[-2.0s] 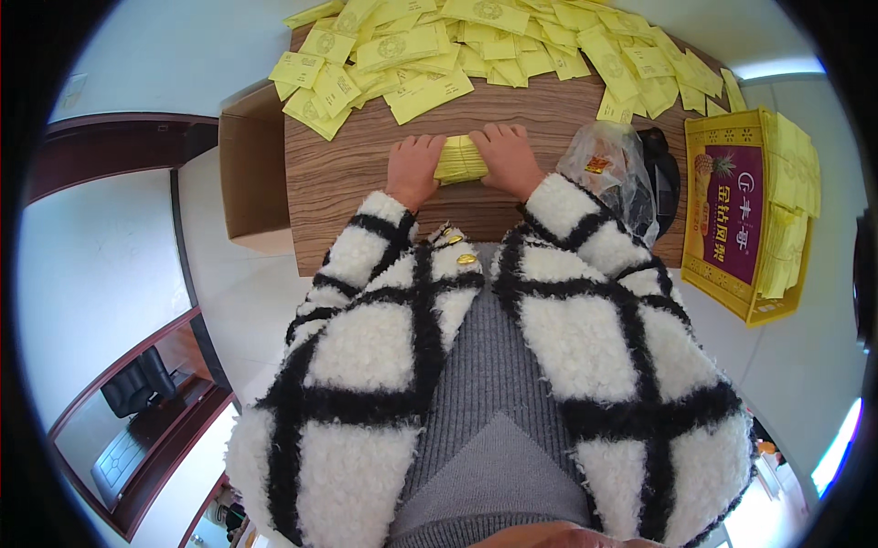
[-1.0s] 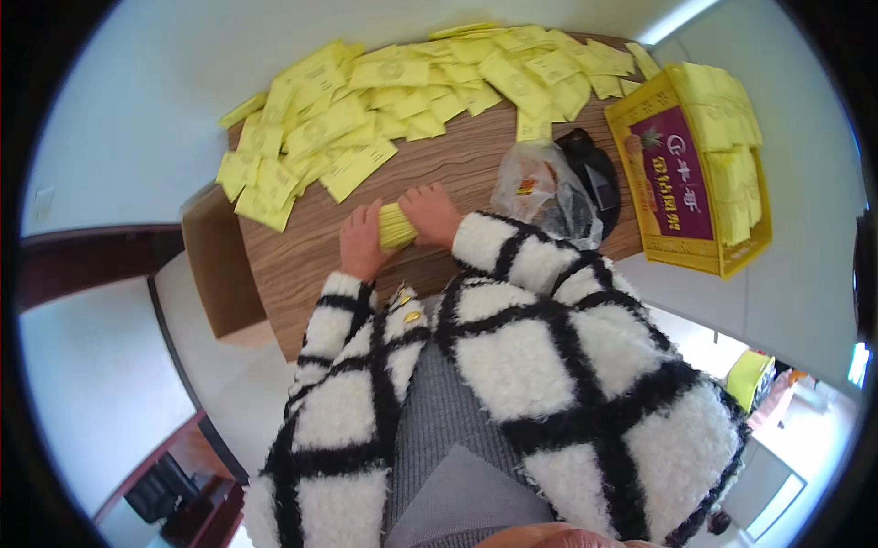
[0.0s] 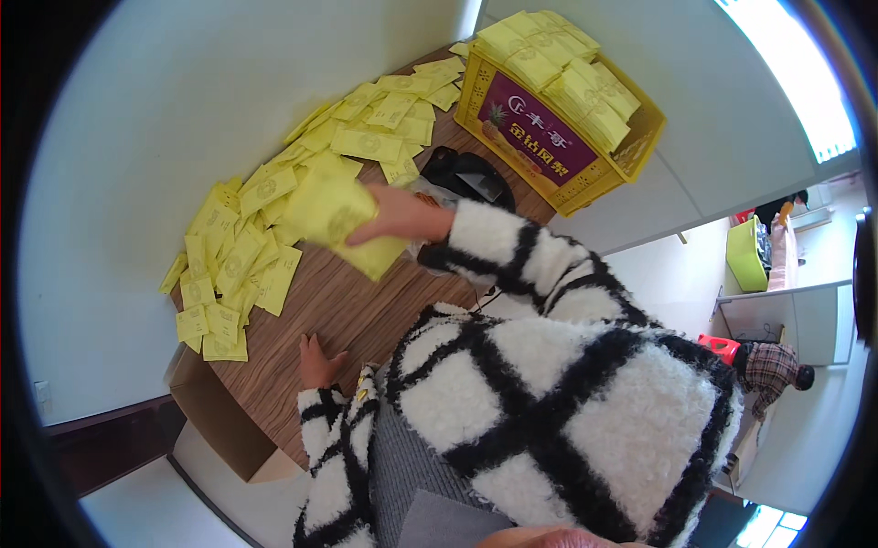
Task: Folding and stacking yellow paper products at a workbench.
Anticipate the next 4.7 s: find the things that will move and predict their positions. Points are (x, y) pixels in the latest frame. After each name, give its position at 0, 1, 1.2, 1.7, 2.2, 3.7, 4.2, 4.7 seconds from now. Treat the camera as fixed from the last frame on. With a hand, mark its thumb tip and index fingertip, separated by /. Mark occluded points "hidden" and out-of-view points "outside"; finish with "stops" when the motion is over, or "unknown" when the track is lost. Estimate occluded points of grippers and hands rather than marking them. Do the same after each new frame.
bundle of yellow paper packets: (343, 219) (683, 70) (674, 72) (655, 77) (638, 71) hidden hidden hidden
left hand: (344, 347)/(312, 324) (375, 342)/(348, 333) (396, 319)/(371, 316) (440, 288)/(416, 286) (435, 276)/(411, 274) (329, 333)/(312, 328) (322, 301)/(302, 296) (324, 278)/(303, 271)
right hand: (365, 234)/(363, 201) (682, 71)/(677, 73) (676, 74)/(671, 77) (653, 70)/(645, 77) (639, 65)/(639, 63) (424, 133)/(425, 131) (390, 74)/(420, 69) (397, 62)/(427, 55)

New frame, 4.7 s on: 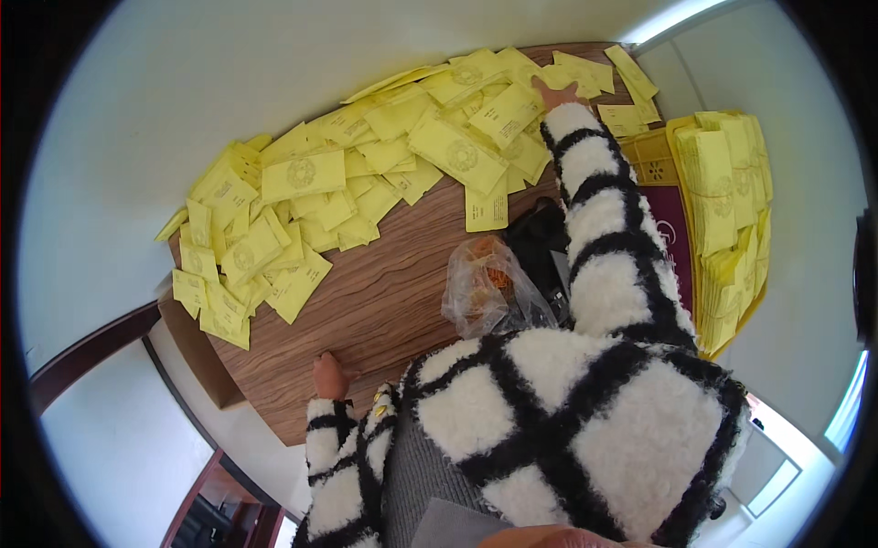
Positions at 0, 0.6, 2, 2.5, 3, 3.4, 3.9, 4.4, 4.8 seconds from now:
yellow paper packet: hidden hidden (356, 408) (356, 408) (356, 408) (341, 406) (347, 411) (347, 420) (340, 423)
yellow paper packet: hidden hidden (346, 375) (346, 375) (346, 375) (346, 375) (346, 375) (367, 424) (367, 403)
left hand: (356, 376)/(331, 362) (353, 407)/(328, 393) (350, 452)/(330, 433) (352, 445)/(332, 427) (319, 431)/(314, 427) (322, 425)/(297, 415) (332, 436)/(317, 419) (327, 431)/(328, 426) (327, 434)/(329, 434)
right hand: (535, 79)/(580, 82) (431, 183)/(483, 155) (394, 508)/(400, 487) (438, 497)/(443, 483) (383, 448)/(387, 431) (363, 436)/(337, 415) (371, 434)/(356, 411) (368, 441)/(348, 436) (364, 435)/(360, 423)

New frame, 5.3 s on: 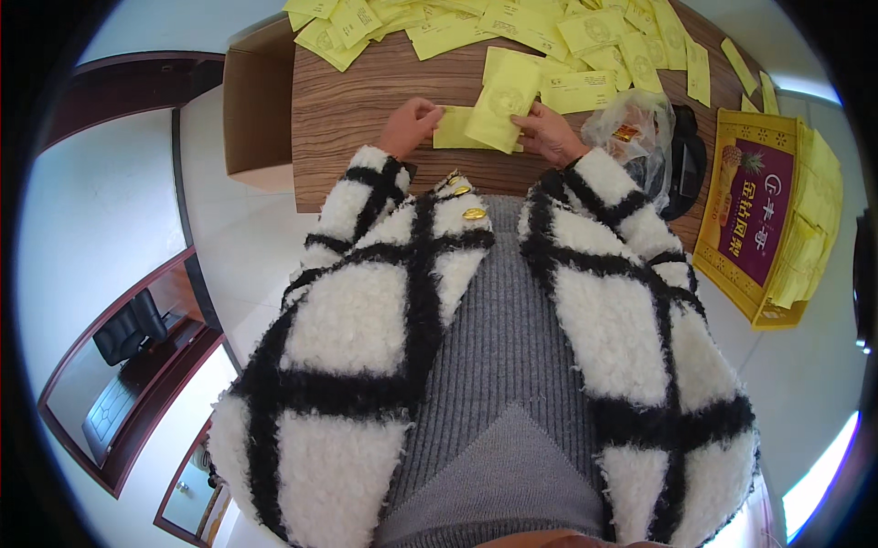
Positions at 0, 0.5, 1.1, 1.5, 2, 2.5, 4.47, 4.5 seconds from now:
yellow paper packet: (502, 99) (482, 118) (471, 129) (478, 125) (478, 124) (472, 123) (464, 139) (464, 139)
yellow paper packet: (578, 90) (578, 90) (578, 90) (578, 90) (570, 87) (537, 103) (510, 124) (506, 128)
left hand: (441, 115)/(435, 114) (455, 124)/(453, 110) (441, 123)/(432, 106) (436, 108)/(425, 103) (439, 107)/(432, 104) (439, 108)/(431, 106) (482, 121)/(480, 111) (479, 119)/(478, 109)
right hand: (512, 117)/(507, 111) (526, 108)/(527, 113) (515, 134)/(524, 140) (560, 107)/(558, 113) (590, 88)/(626, 78) (572, 86)/(582, 80) (513, 121)/(511, 113) (508, 128)/(506, 118)

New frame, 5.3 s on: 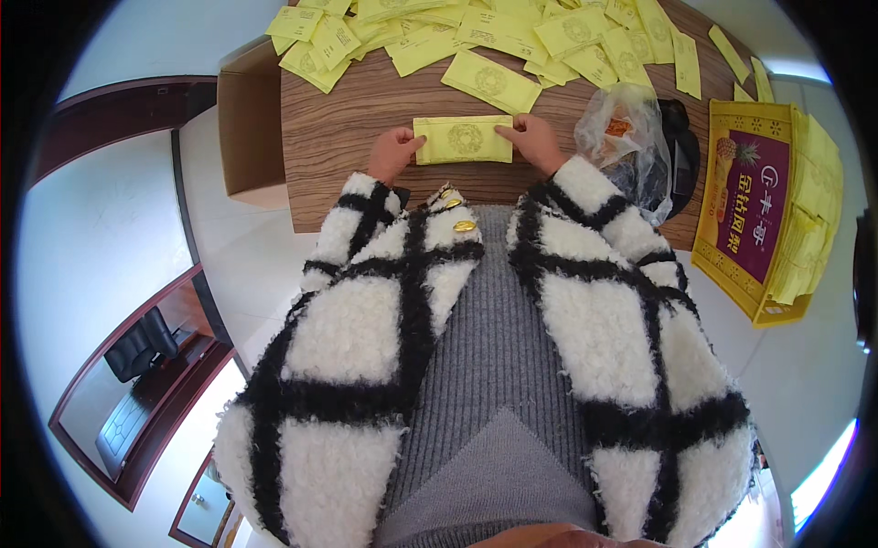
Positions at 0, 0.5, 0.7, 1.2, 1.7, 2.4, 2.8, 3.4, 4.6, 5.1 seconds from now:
yellow paper packet: (491, 81) (491, 81) (506, 72) (511, 71) (472, 119) (467, 135) (477, 133) (494, 122) (494, 122) hidden
yellow paper packet: (571, 32) (571, 32) (571, 32) (571, 32) (571, 32) (571, 32) (571, 32) (616, 16) (470, 148) (476, 137)
left hand: (431, 135)/(428, 141) (429, 132)/(422, 140) (425, 125)/(420, 139) (418, 126)/(416, 134) (420, 101)/(428, 109) (434, 136)/(431, 140) (443, 138)/(429, 146) (425, 111)/(428, 132) (432, 112)/(438, 112) (431, 134)/(429, 140)
right hand: (505, 128)/(519, 135) (519, 113)/(538, 121) (524, 93)/(544, 76) (530, 91)/(542, 80) (513, 126)/(509, 124) (513, 129)/(517, 132) (521, 125)/(527, 130) (589, 37)/(584, 50) (506, 154)/(507, 154) (511, 121)/(522, 121)

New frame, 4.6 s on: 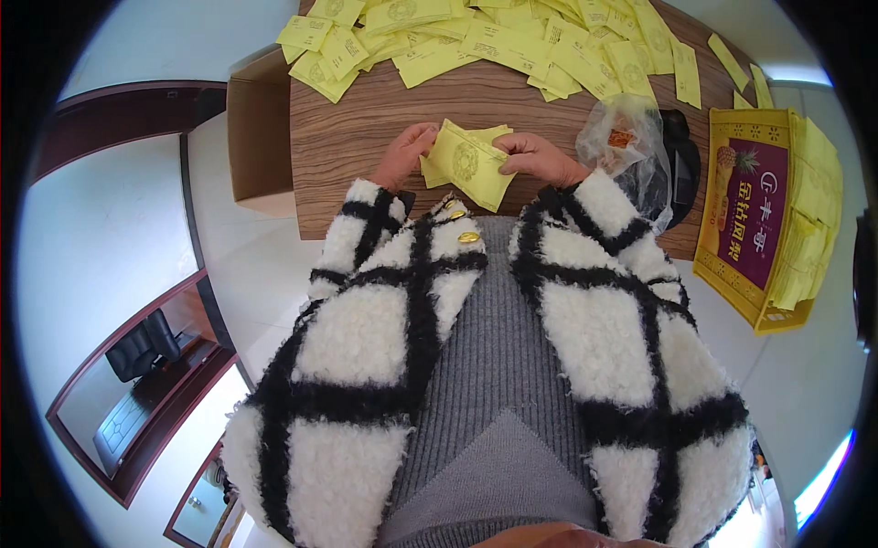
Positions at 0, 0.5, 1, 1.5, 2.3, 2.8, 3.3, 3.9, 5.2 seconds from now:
yellow paper packet: (469, 164) (474, 153) (470, 154) (480, 148) (495, 142) (484, 143) (444, 164) hidden hidden
yellow paper packet: hidden hidden hidden hidden (597, 42) (590, 48) (478, 148) stops
left hand: (432, 130)/(438, 130) (432, 152)/(429, 157) (461, 179)/(449, 126) (458, 172)/(462, 124) (468, 158)/(475, 116) (470, 173)/(466, 116) (449, 131)/(447, 122) (431, 148)/(426, 155) (414, 142)/(416, 154)
right hand: (503, 170)/(504, 169) (507, 138)/(517, 137) (502, 138)/(511, 139) (514, 136)/(523, 139) (600, 71)/(618, 49) (590, 68)/(597, 67) (492, 152)/(491, 136) (510, 135)/(516, 122) (534, 86)/(530, 71)

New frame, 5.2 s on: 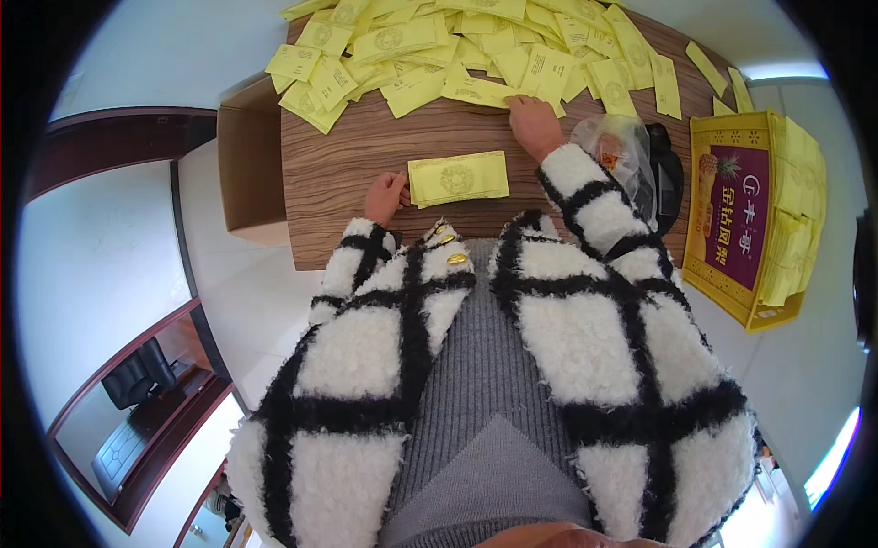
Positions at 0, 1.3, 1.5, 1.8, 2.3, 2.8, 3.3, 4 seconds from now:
yellow paper packet: (481, 90) (452, 181) (456, 182) (460, 183) (460, 183) (460, 183) hidden hidden
yellow paper packet: (545, 78) (545, 78) (545, 78) (550, 85) (540, 88) (439, 167) (447, 175) (451, 181)
left hand: (403, 174)/(405, 185) (418, 177)/(412, 180) (416, 175)/(411, 183) (405, 164)/(409, 180) (401, 164)/(403, 176) (410, 161)/(420, 161) (420, 175)/(423, 163) (418, 185)/(417, 174)
right hand: (514, 115)/(510, 101) (486, 164)/(488, 152) (498, 155)/(500, 146) (544, 107)/(564, 99) (537, 101)/(552, 92) (481, 170)/(464, 158) (484, 165)/(496, 142) (487, 175)/(493, 153)

